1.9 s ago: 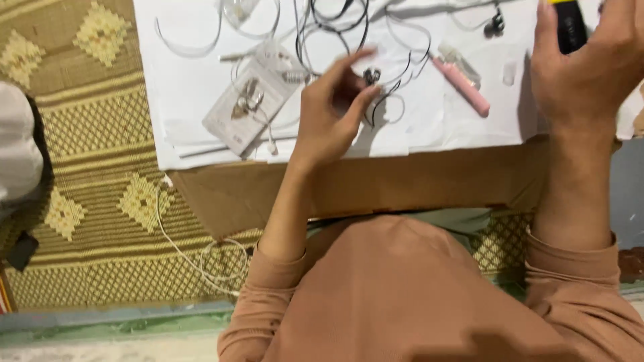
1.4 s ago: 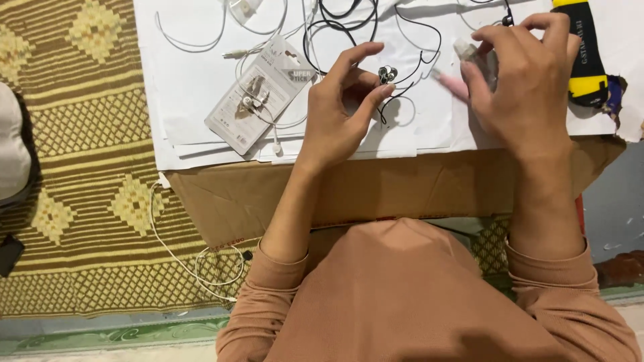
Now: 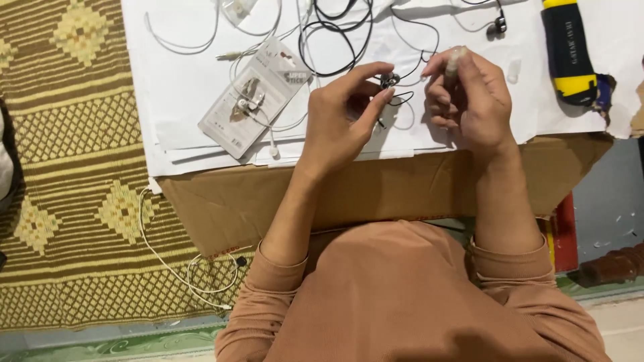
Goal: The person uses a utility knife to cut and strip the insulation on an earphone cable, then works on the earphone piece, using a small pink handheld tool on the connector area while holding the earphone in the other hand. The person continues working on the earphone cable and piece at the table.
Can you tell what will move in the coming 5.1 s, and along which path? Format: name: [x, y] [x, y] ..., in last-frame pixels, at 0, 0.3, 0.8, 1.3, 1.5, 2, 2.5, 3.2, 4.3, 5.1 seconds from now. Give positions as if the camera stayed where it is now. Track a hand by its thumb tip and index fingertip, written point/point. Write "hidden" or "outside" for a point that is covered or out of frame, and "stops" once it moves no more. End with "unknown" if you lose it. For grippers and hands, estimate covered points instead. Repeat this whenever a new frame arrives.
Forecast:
small clear tube: [454, 66] [452, 68] [450, 73] [440, 75] [441, 74] [437, 76] [426, 82] [428, 85] [430, 76] [428, 72]
right hand: [462, 54]/[427, 72] [455, 61]/[449, 55] [452, 61]/[444, 74] [440, 72]/[442, 62] [440, 68]/[433, 75] [441, 73]/[439, 64] [425, 83]/[423, 76] [433, 83]/[422, 89] [427, 77]/[418, 63] [431, 72]/[417, 56]

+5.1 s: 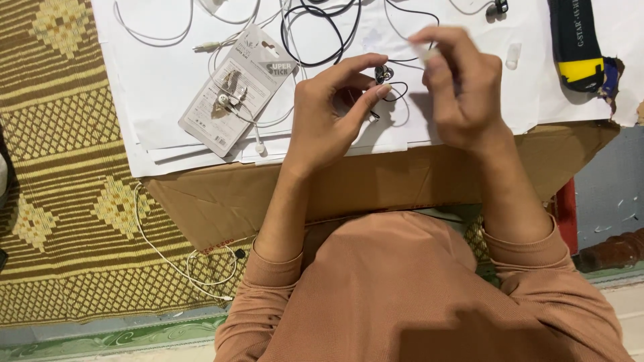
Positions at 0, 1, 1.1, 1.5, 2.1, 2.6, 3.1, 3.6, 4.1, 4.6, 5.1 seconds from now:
pink utility knife: [455, 42] [455, 42] [455, 42] [455, 42] [455, 42] [455, 42] [455, 42] [455, 42] [455, 42] [461, 68] [497, 78]
small clear tube: [425, 54] [398, 71] [397, 72] [401, 65] [397, 65] [402, 67] [408, 67] [447, 29] stops
left hand: [387, 93]/[385, 58] [384, 93]/[380, 53] [381, 91]/[380, 53] [387, 91]/[383, 54] [384, 89]/[381, 56] [385, 91]/[381, 58] [386, 92]/[383, 59] [385, 88]/[381, 56] [385, 87]/[380, 55] [387, 89]/[380, 53] [381, 86]/[375, 46]
right hand: [429, 55]/[413, 38] [395, 61]/[382, 49] [395, 63]/[378, 51] [396, 60]/[389, 48] [402, 56]/[382, 48] [399, 62]/[390, 49] [403, 64]/[397, 49] [429, 25]/[456, 0] [488, 8]/outside [459, 75]/[482, 65] [492, 78]/[501, 70]

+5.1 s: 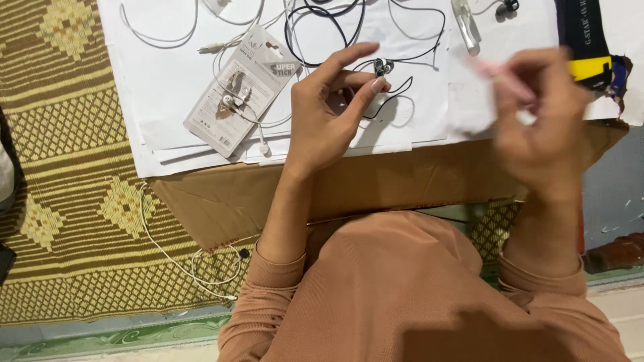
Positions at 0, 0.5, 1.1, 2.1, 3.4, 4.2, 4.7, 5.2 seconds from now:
pink utility knife: [502, 79] [429, 89] [432, 86] [426, 87] [430, 88] [437, 83] [430, 90] [430, 85]
left hand: [383, 86]/[377, 46] [380, 89]/[382, 55] [378, 87]/[377, 56] [381, 87]/[384, 60] [384, 89]/[383, 62] [381, 89]/[379, 58] [385, 91]/[383, 62] [384, 89]/[382, 63]
right hand: [497, 77]/[507, 69] [412, 91]/[423, 78] [415, 87]/[422, 75] [408, 88]/[419, 77] [417, 82]/[425, 80] [427, 78]/[433, 77] [413, 88]/[422, 80] [415, 82]/[425, 76]

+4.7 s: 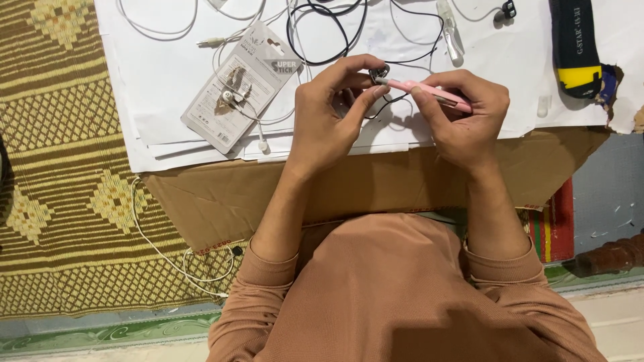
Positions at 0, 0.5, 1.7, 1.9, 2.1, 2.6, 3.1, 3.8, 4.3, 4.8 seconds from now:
pink utility knife: [431, 94] [430, 88] [429, 93] [430, 94] [429, 93] [426, 92] [424, 93] [410, 90] [404, 88] [400, 87]
left hand: [385, 93]/[383, 65] [384, 91]/[383, 65] [382, 95]/[386, 68] [380, 93]/[386, 68] [381, 92]/[386, 68] [378, 92]/[383, 67] [376, 90]/[382, 68] [370, 98]/[381, 71] [370, 93]/[366, 70] [369, 89]/[358, 74]
right hand: [412, 91]/[420, 84] [414, 86]/[424, 79] [415, 89]/[420, 82] [416, 86]/[419, 82] [416, 87]/[418, 83] [409, 90]/[418, 82] [424, 84]/[418, 89] [416, 82]/[417, 86] [402, 90]/[416, 90] [401, 89]/[408, 96]

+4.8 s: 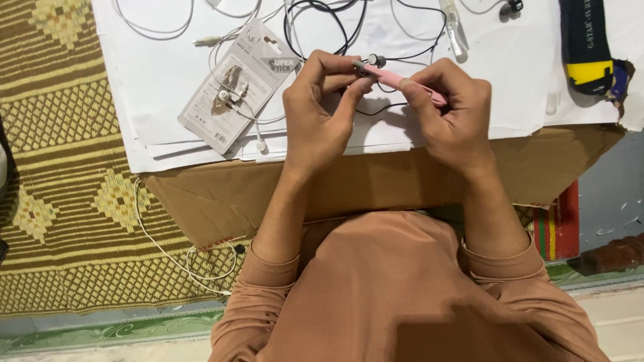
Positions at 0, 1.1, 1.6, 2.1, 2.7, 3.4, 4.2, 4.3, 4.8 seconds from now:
left hand: [369, 85]/[358, 70] [370, 90]/[363, 86] [362, 80]/[358, 67] [364, 81]/[359, 69] [362, 76]/[354, 62] [362, 80]/[358, 59] [358, 77]/[358, 51] stops
right hand: [402, 84]/[409, 92] [399, 85]/[391, 85] [395, 88]/[388, 81] [396, 89]/[386, 79] [398, 89]/[386, 81] [401, 87]/[392, 80] [406, 85]/[407, 79] stops

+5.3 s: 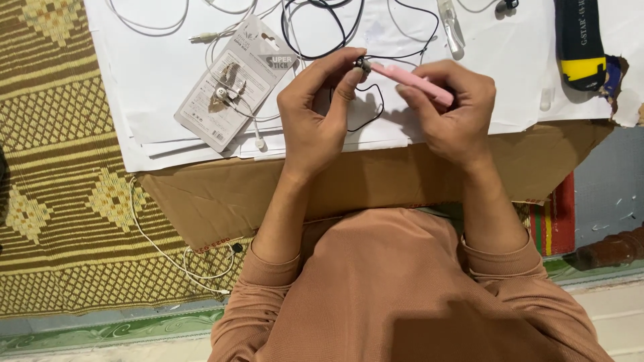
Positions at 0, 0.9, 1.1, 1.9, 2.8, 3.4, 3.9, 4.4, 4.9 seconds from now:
black wired earphone: [362, 65] [367, 68] [366, 68] [366, 68] [363, 64] [366, 67] [371, 72] [373, 75] [368, 69]
pink utility knife: [411, 81] [411, 83] [415, 82] [417, 84] [417, 84] [421, 84] [429, 84] [432, 88] [426, 84]
left hand: [363, 76]/[361, 51] [368, 81]/[366, 55] [366, 81]/[365, 56] [367, 82]/[368, 56] [366, 82]/[362, 47] [368, 82]/[371, 49] [374, 85]/[379, 55] [377, 90]/[380, 55] [367, 82]/[375, 52]
right hand: [398, 89]/[407, 82] [416, 76]/[412, 90] [407, 84]/[415, 79] [395, 93]/[411, 78] [399, 90]/[410, 76] [401, 88]/[408, 79] [403, 88]/[417, 77] [410, 84]/[420, 75] [402, 92]/[419, 72]

